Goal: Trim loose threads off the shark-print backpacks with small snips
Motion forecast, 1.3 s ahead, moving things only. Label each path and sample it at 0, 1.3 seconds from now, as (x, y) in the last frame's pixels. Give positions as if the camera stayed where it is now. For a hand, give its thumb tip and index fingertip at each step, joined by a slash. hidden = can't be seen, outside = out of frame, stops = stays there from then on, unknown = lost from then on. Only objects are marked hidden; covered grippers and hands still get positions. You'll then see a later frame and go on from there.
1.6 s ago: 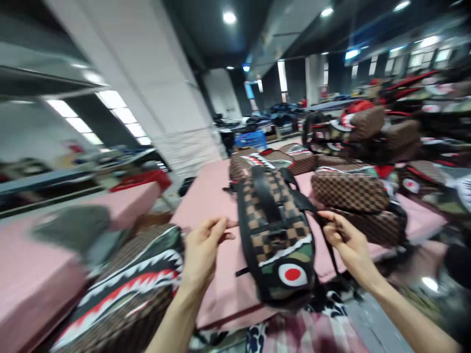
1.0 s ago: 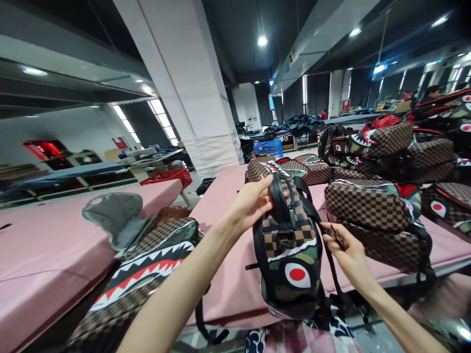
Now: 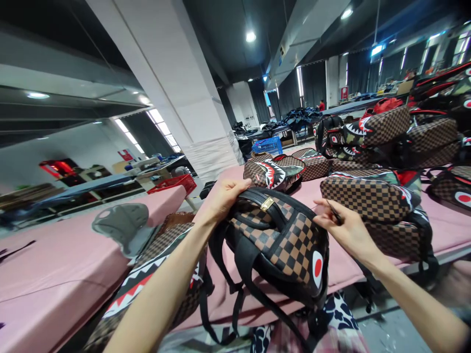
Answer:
checkered camo shark-print backpack: (274, 247) (281, 254)
small black thread snips: (335, 213) (293, 205)
left hand: (249, 180)/(245, 198) (278, 206)/(279, 212)
right hand: (314, 219)/(310, 212) (303, 204)/(298, 203)

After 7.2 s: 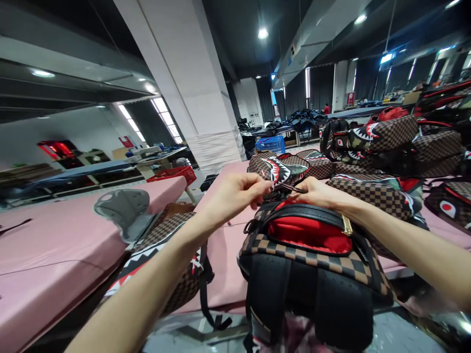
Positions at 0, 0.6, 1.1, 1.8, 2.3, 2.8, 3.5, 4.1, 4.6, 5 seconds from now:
checkered camo shark-print backpack: (313, 270) (305, 269) (300, 271) (287, 250) (288, 253) (290, 254) (287, 246) (307, 315) (300, 291) (300, 291)
small black thread snips: (293, 188) (335, 191) (331, 184) (383, 179) (339, 211) (338, 210) (338, 211) (331, 197) (314, 255) (316, 254)
left hand: (276, 192)/(274, 204) (288, 194)/(278, 208) (335, 261)/(322, 257) (316, 204)/(306, 214) (312, 197)/(304, 215) (270, 231)/(280, 244) (285, 236)/(289, 225) (276, 205)/(289, 204) (281, 262)/(286, 264) (284, 278)/(287, 278)
right hand: (286, 201)/(300, 207) (328, 204)/(343, 210) (319, 202)/(325, 207) (361, 179)/(357, 196) (319, 229)/(309, 209) (316, 225)/(307, 207) (316, 223)/(311, 216) (310, 202)/(314, 208) (303, 260)/(312, 265) (305, 259)/(310, 262)

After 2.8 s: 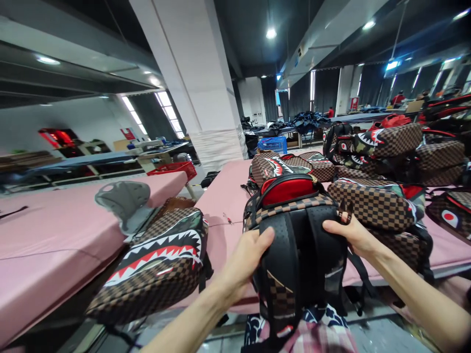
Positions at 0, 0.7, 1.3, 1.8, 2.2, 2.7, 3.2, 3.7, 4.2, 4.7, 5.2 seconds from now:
checkered camo shark-print backpack: (296, 253) (293, 244) (310, 311) (301, 293) (301, 292) (300, 292) stops
small black thread snips: (344, 212) (344, 213) (338, 199) (315, 256) (316, 255) (330, 255) (294, 245) (295, 248) (301, 242) (292, 252) (304, 237)
left hand: (278, 229)/(285, 242) (292, 235)/(295, 224) (282, 205)/(295, 203) (281, 261)/(286, 263) (284, 277)/(287, 278) (278, 263)/(283, 267) (283, 252)/(287, 249) (286, 253)/(284, 249) (287, 252)/(286, 248) stops
right hand: (322, 226)/(313, 208) (322, 224)/(316, 216) (317, 203)/(320, 209) (304, 260)/(312, 266) (305, 259)/(310, 263) (318, 256)/(318, 254) (286, 253)/(291, 261) (290, 248)/(289, 250) (292, 245)/(292, 251) (292, 252)/(292, 255) (299, 235)/(301, 246)

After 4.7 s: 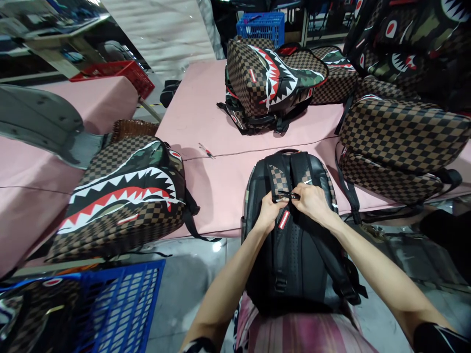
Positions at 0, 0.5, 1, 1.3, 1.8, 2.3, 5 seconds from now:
small black thread snips: (291, 196) (313, 182) (335, 241) (345, 247) (351, 244) (400, 287) hidden
left hand: (290, 201)/(285, 194) (289, 200)/(287, 194) (282, 252)/(282, 250) (284, 277)/(282, 262) (284, 248)/(287, 240) (252, 298)/(238, 283) outside/(5, 312)
right hand: (293, 197)/(291, 199) (306, 180)/(305, 192) (328, 254)/(331, 254) (335, 264)/(330, 254) (342, 262)/(341, 257) (376, 283)/(367, 275) unknown

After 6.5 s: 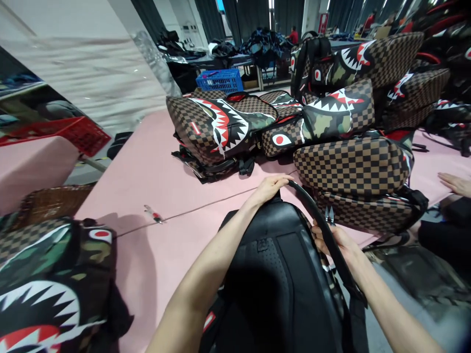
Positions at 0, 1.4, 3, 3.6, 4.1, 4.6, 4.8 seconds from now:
checkered camo shark-print backpack: (276, 284) (278, 269) outside (282, 313) (272, 290) (261, 314) (262, 331)
small black thread snips: (329, 216) (333, 210) (423, 280) (304, 217) (229, 186) (232, 198) (224, 256)
left hand: (286, 180)/(291, 180) (287, 172)/(284, 182) outside/(326, 337) (196, 213)/(204, 215) (177, 237)/(196, 236) (172, 262)/(183, 253) (172, 263)/(184, 252)
right hand: (314, 229)/(320, 229) (323, 224)/(318, 220) (385, 286)/(383, 281) (289, 219)/(282, 219) (219, 194)/(229, 198) (223, 202)/(222, 200) (205, 263)/(209, 259)

